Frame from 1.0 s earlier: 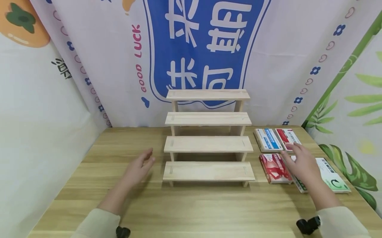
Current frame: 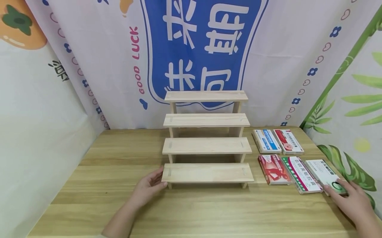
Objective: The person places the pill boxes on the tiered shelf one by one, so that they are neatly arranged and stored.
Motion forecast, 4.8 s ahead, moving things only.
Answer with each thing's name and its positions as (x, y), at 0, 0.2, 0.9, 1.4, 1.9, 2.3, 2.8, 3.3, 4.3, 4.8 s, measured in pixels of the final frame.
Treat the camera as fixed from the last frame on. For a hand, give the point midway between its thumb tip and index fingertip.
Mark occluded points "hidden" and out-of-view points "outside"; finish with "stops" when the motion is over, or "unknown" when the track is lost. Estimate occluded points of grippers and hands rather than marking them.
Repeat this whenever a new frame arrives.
white and green pill box: (326, 176) (327, 176) (321, 156) (275, 113) (226, 95) (203, 94) (195, 95) (192, 92) stops
right hand: (328, 181) (330, 183) (326, 164) (283, 122) (232, 100) (208, 96) (202, 95) (202, 93) (231, 96) (270, 121)

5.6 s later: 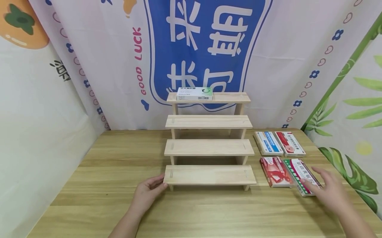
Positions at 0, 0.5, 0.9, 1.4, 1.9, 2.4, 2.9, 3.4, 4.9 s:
white pill box with magenta and green stripes: (301, 175) (304, 176) (304, 177) (305, 169) (301, 144) (285, 117) (257, 105) (241, 101) (229, 95)
right hand: (301, 171) (302, 184) (302, 185) (306, 178) (303, 154) (288, 127) (259, 113) (243, 108) (241, 96)

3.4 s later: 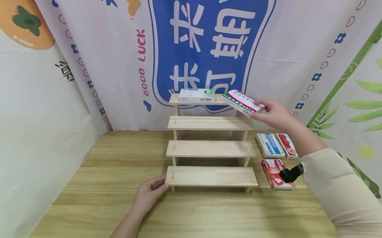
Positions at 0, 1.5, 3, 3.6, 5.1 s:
white pill box with magenta and green stripes: (244, 102) (231, 96) stops
right hand: (245, 109) (243, 97) (273, 137) (272, 163) (281, 178)

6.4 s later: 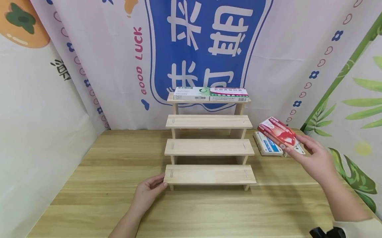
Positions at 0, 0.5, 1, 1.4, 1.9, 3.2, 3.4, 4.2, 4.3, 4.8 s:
red pill box: (278, 134) (245, 119) (211, 118) (196, 120) (191, 121) stops
right hand: (285, 140) (253, 124) (217, 121) (201, 122) (197, 122) (205, 118) (215, 118) (269, 128) (273, 130) (286, 142)

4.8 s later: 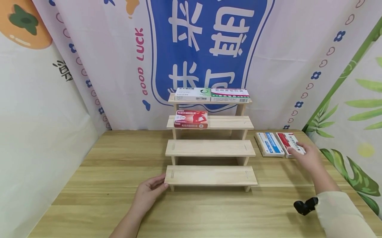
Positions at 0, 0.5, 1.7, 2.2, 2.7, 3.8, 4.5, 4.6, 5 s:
white and red pill box: (291, 143) (291, 144) (294, 148) (298, 143) (296, 129) (248, 124) (231, 123) (231, 123) (229, 120)
right hand: (288, 143) (289, 150) (295, 156) (301, 150) (301, 138) (256, 131) (241, 127) (241, 125) (239, 123)

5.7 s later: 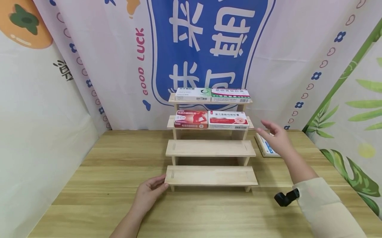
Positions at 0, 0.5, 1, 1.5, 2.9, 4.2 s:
white and blue pill box: (267, 147) (267, 147) (269, 144) (269, 144) (261, 119) (192, 154)
right hand: (254, 125) (266, 140) (266, 147) (266, 150) (267, 127) (201, 156)

